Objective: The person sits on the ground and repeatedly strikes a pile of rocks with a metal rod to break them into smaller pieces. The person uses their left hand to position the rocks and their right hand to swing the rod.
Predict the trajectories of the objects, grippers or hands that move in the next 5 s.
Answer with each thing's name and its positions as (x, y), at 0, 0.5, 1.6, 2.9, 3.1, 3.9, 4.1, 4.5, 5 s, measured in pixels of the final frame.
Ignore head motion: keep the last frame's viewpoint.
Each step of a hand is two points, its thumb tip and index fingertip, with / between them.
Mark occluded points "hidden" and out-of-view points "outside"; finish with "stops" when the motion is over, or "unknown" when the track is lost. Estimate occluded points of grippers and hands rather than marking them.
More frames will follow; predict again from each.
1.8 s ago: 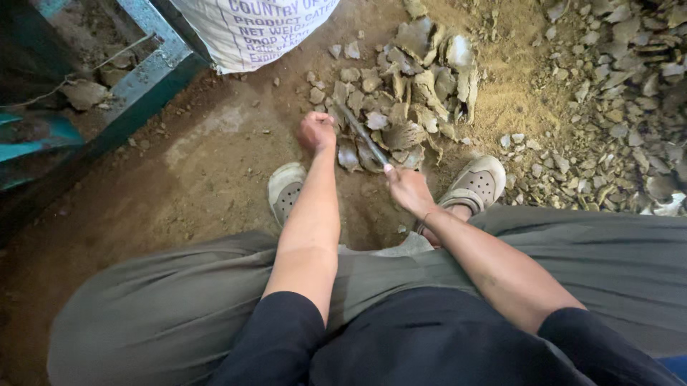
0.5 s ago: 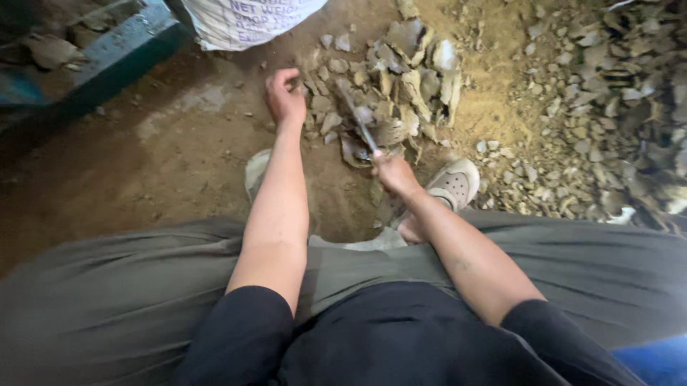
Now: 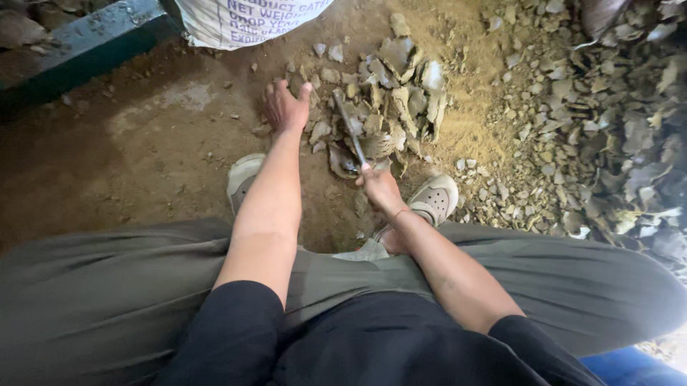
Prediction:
metal rod: (350, 127) (348, 123) (351, 138) (404, 117) (382, 132) (397, 127) (412, 113) (400, 102) (379, 90)
flat pale rock shard: hidden hidden hidden (365, 116) (365, 116) (347, 108) (351, 87) (336, 100) (340, 97)
left hand: (308, 85)/(285, 78) (318, 116)/(304, 93) (316, 108)/(309, 108) (348, 124)/(335, 108) (333, 113)/(318, 100) (339, 95)/(336, 95) (337, 93)/(329, 89) (324, 99)/(316, 107) (335, 112)/(329, 114)
right hand: (363, 161)/(359, 180) (367, 161)/(363, 178) (366, 173)/(372, 191) (403, 168)/(392, 185) (391, 172)/(382, 189) (402, 165)/(391, 179) (408, 159)/(398, 173) (406, 150)/(405, 154) (387, 124)/(388, 128)

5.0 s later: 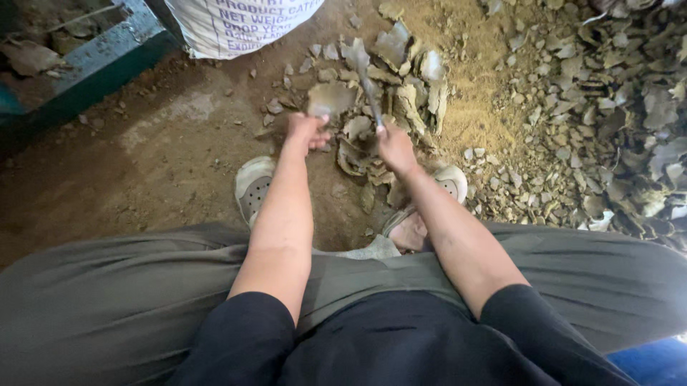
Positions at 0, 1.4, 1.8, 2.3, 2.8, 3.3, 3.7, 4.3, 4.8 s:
metal rod: (368, 88) (382, 98) (377, 80) (363, 106) (354, 139) (372, 134) (369, 129) (365, 124) (369, 156)
ribbed brown rock shard: hidden (348, 117) (353, 118) (339, 101) (314, 104) (313, 94) (325, 80) hidden hidden
left hand: (328, 115)/(323, 116) (349, 141)/(327, 120) (345, 134)/(324, 127) (327, 110)/(314, 109) (320, 109)/(316, 114) (315, 107)/(309, 112) (316, 95)/(312, 91) (354, 159)/(335, 150) (323, 151)/(321, 145)
right hand: (379, 121)/(382, 126) (389, 135)/(392, 145) (389, 124)/(390, 125) (378, 156)/(384, 172) (370, 173)/(375, 194) (382, 182)/(377, 199) (386, 181)/(382, 197) (381, 165)/(387, 178) (382, 186)/(390, 206)

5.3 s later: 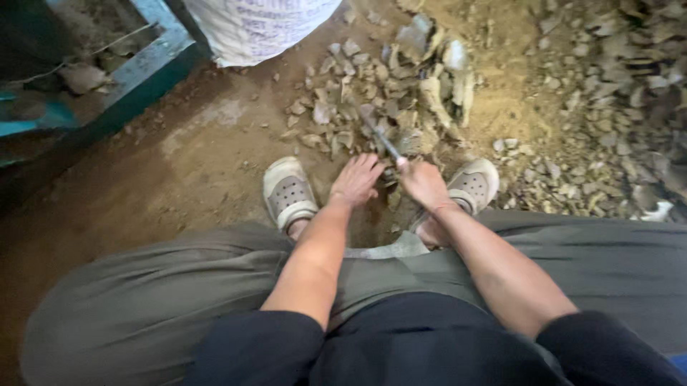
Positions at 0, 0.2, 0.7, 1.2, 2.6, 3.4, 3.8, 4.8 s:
metal rod: (376, 129) (373, 112) (348, 132) (373, 119) (380, 101) (395, 90) (372, 107) (371, 126)
curved rock shard: (384, 172) (387, 171) (366, 169) (347, 167) (324, 119) (342, 85) (344, 94) (343, 95)
left hand: (375, 190)/(380, 164) (375, 183)/(379, 167) (377, 182)/(383, 173) (334, 152)/(338, 147) (355, 144)/(335, 129) (331, 104)/(326, 98) (335, 107)/(327, 111) (336, 104)/(330, 105)
right hand: (399, 160)/(410, 176) (403, 159)/(413, 169) (382, 157)/(394, 163) (396, 145)/(408, 157) (404, 150)/(406, 168) (409, 147)/(410, 167) (397, 159)/(398, 172) (390, 162)/(398, 170)

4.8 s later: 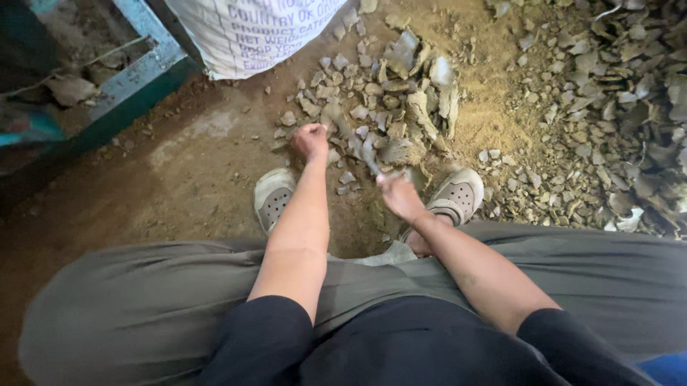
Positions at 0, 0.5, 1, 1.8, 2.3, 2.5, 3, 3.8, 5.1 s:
metal rod: (360, 145) (371, 132) (364, 126) (432, 111) (377, 143) (396, 123) (363, 146) (392, 101) (394, 118)
dark grey rock shard: hidden hidden hidden (388, 155) (351, 131) (353, 123) (321, 130) hidden hidden
left hand: (326, 123)/(320, 124) (321, 124)/(316, 119) (330, 130)/(328, 127) (382, 152)/(386, 138) (351, 139)/(343, 126) (354, 137)/(345, 128) (327, 128)/(317, 128) (340, 140)/(327, 122) (338, 144)/(324, 128)
right hand: (379, 179)/(387, 187) (391, 166)/(395, 186) (390, 169)/(394, 182) (429, 157)/(426, 173) (391, 176)/(389, 194) (405, 166)/(406, 184) (385, 175)/(390, 193) (407, 170)/(405, 187) (406, 183)/(406, 198)

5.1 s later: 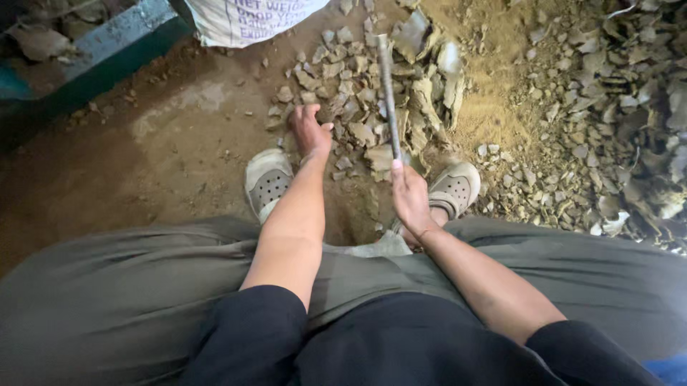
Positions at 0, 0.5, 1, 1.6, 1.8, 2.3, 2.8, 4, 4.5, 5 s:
metal rod: (390, 99) (368, 114) (355, 127) (360, 138) (369, 114) (397, 127) (400, 116) (364, 112) (351, 117) (350, 136)
tan rock shard: hidden hidden hidden hidden hidden (386, 162) (384, 141) (334, 110) (327, 108) (316, 111)
left hand: (329, 123)/(316, 105) (329, 123)/(313, 106) (330, 124)/(315, 111) (318, 126)/(306, 101) (322, 126)/(315, 108) (380, 176)/(375, 162) (376, 149)/(373, 141) (323, 119)/(308, 116) (320, 120)/(309, 118) (316, 121)/(315, 116)
right hand: (397, 168)/(397, 184) (388, 169)/(389, 183) (377, 173)/(382, 185) (381, 173)/(381, 186) (389, 162)/(389, 175) (406, 170)/(403, 191) (413, 153)/(409, 172) (385, 168)/(388, 186) (373, 161)/(380, 175) (372, 168)/(380, 184)

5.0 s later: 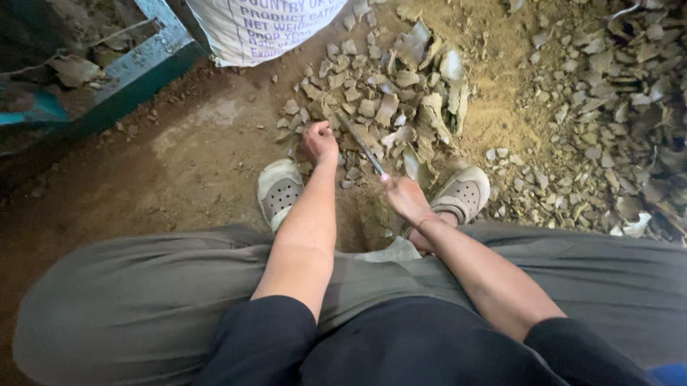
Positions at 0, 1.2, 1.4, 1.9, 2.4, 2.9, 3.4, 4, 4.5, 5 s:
metal rod: (362, 144) (390, 140) (394, 119) (378, 134) (365, 145) (361, 147) (376, 121) (379, 140) (413, 149) (437, 127)
small brown rock shard: hidden (369, 139) (367, 140) (338, 115) (335, 125) (333, 119) hidden hidden hidden hidden
left hand: (328, 130)/(327, 125) (381, 150)/(358, 122) (370, 157)/(353, 121) (342, 134)/(322, 112) (337, 131)/(325, 123) (330, 128)/(323, 124) (331, 128)/(325, 127) (323, 122)/(320, 120) (398, 139)/(394, 110) (383, 113)/(386, 104)
right hand: (384, 175)/(392, 191) (416, 169)/(422, 188) (419, 169)/(422, 183) (397, 176)/(403, 186) (385, 177)/(394, 190) (388, 179)/(399, 196) (401, 172)/(404, 188) (407, 183)/(412, 195) (429, 183)/(428, 205) (443, 177)/(431, 197)

